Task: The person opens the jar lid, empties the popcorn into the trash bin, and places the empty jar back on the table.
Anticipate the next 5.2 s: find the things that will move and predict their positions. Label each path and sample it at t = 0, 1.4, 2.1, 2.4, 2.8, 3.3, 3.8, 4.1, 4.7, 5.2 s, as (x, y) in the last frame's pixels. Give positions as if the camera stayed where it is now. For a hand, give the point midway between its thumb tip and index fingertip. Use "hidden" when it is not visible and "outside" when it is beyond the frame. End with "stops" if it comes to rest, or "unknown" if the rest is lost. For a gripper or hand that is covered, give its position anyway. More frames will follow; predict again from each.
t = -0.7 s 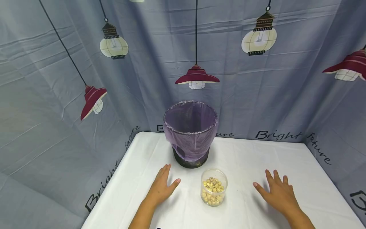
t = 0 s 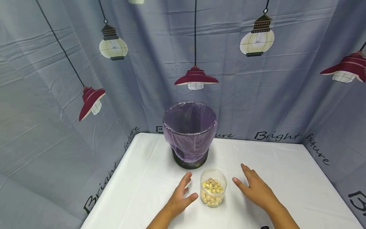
clear plastic jar: (213, 190) (210, 191) (210, 194) (209, 201) (203, 212) (207, 202) (210, 191) (207, 197) (207, 208) (211, 191)
clear round jar lid: (213, 181) (212, 179) (212, 181) (212, 186) (210, 195) (215, 190) (217, 180) (214, 187) (216, 195) (228, 181)
yellow popcorn: (212, 192) (208, 188) (210, 191) (208, 200) (200, 215) (205, 202) (207, 190) (205, 195) (205, 210) (208, 192)
left hand: (198, 182) (215, 185) (218, 188) (218, 192) (213, 202) (218, 194) (221, 187) (219, 192) (217, 199) (216, 188)
right hand: (244, 172) (213, 180) (214, 180) (213, 185) (210, 199) (214, 188) (218, 175) (214, 185) (219, 196) (230, 180)

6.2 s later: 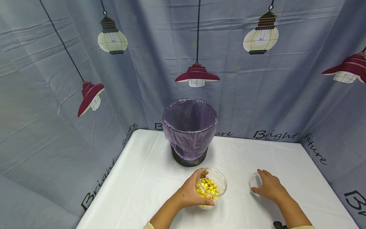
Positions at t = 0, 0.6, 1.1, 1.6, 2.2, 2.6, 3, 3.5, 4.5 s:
clear plastic jar: (210, 188) (208, 188) (203, 189) (195, 191) (180, 187) (152, 164) (140, 134) (148, 110) (165, 104)
yellow popcorn: (208, 189) (206, 190) (200, 191) (193, 193) (178, 190) (151, 167) (139, 140) (143, 115) (176, 116)
left hand: (215, 185) (212, 185) (206, 186) (198, 187) (183, 183) (155, 159) (144, 134) (152, 111) (174, 107)
right hand: (259, 180) (256, 173) (229, 128) (217, 115) (213, 117) stops

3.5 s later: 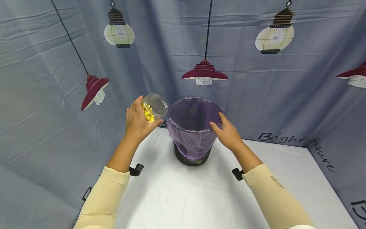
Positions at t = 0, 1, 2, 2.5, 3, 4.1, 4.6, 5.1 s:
clear plastic jar: (153, 108) (171, 102) (177, 104) (176, 104) (175, 104) (149, 131) (160, 179) (195, 196)
yellow popcorn: (148, 113) (182, 115) (193, 159) stops
left hand: (157, 109) (180, 106) (186, 111) (184, 110) (182, 113) (152, 130) (161, 177) (196, 194)

